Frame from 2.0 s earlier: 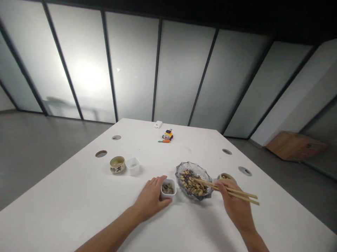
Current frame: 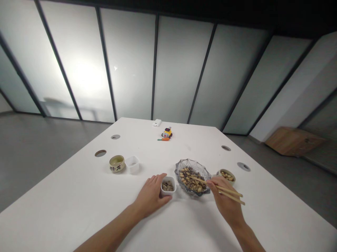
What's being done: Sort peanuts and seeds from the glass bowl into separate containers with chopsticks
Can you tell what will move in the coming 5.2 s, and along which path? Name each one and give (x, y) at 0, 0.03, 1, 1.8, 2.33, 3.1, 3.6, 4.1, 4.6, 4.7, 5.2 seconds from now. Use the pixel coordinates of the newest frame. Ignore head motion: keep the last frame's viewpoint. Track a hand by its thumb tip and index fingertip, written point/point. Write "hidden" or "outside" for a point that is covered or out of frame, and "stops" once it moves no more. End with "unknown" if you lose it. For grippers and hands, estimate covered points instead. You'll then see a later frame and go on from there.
pair of wooden chopsticks: (217, 188) (217, 188) (220, 186) (222, 184) (225, 184) (221, 184) (216, 190) (221, 184) (222, 185) (226, 185) (224, 189)
right hand: (208, 182)/(206, 185) (208, 182)/(206, 185) (212, 181)/(210, 183) (217, 177)/(213, 180) (222, 176)/(216, 180) (212, 180)/(210, 182) (213, 182)/(208, 186) (215, 179)/(212, 181) (215, 179)/(212, 180) (219, 178)/(215, 179) (216, 183)/(211, 185)

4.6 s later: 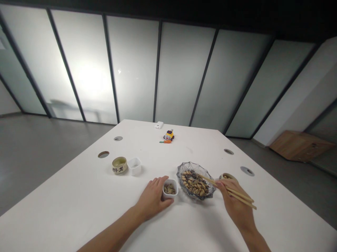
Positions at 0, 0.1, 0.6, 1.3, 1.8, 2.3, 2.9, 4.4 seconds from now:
pair of wooden chopsticks: (225, 189) (229, 190) (227, 193) (224, 191) (223, 197) (224, 192) stops
right hand: (218, 183)/(215, 184) (222, 182)/(218, 183) (219, 187)/(214, 189) (215, 187)/(213, 188) (220, 188)/(214, 192) (215, 185)/(212, 188) stops

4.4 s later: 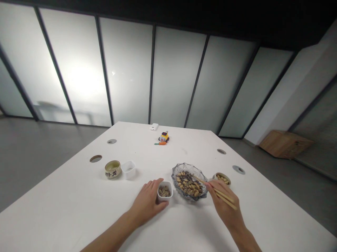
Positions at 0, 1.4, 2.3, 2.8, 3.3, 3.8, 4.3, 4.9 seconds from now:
pair of wooden chopsticks: (215, 191) (218, 188) (217, 190) (215, 195) (216, 191) (219, 190) (222, 189) (217, 188)
right hand: (207, 186)/(205, 186) (211, 182)/(208, 184) (209, 182)/(206, 186) (213, 188)/(207, 192) (210, 185)/(207, 188) (212, 183)/(208, 186) (222, 182)/(214, 186) (211, 183)/(208, 185)

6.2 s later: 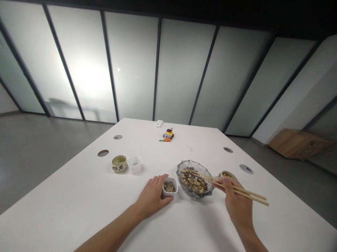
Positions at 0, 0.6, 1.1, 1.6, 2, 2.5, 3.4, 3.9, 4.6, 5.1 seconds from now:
pair of wooden chopsticks: (227, 186) (224, 187) (219, 191) (221, 188) (221, 188) (227, 189) (219, 190) (228, 192) (228, 192) (223, 192)
right hand: (224, 178)/(218, 181) (218, 180)/(214, 182) (217, 184)/(212, 188) (212, 182)/(210, 185) (215, 182)/(213, 186) (223, 182)/(217, 184) (211, 184)/(209, 190) (222, 184)/(214, 186) (221, 184)/(216, 190) (216, 184)/(213, 190)

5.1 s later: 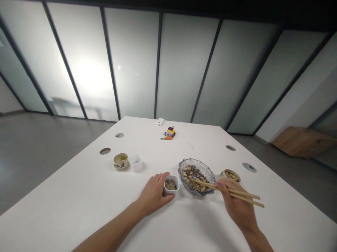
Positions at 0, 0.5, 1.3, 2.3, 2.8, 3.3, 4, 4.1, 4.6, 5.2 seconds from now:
right hand: (219, 182)/(215, 188) (219, 182)/(215, 188) (229, 181)/(220, 185) (219, 180)/(215, 183) (217, 181)/(214, 184) unknown

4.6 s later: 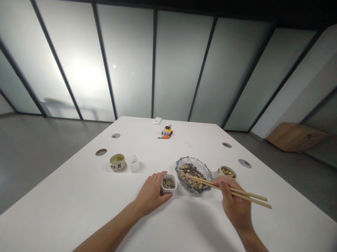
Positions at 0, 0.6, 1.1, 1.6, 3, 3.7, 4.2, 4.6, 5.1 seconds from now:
pair of wooden chopsticks: (226, 188) (222, 185) (227, 186) (216, 190) (218, 190) (214, 186) (223, 184) (224, 185) (211, 185)
right hand: (221, 180)/(214, 185) (218, 177)/(214, 184) (221, 177)/(215, 183) (217, 183)/(210, 188) (218, 183)/(210, 189) (209, 178)/(206, 184) (219, 176)/(213, 180) (222, 177)/(215, 183) (207, 179)/(203, 185)

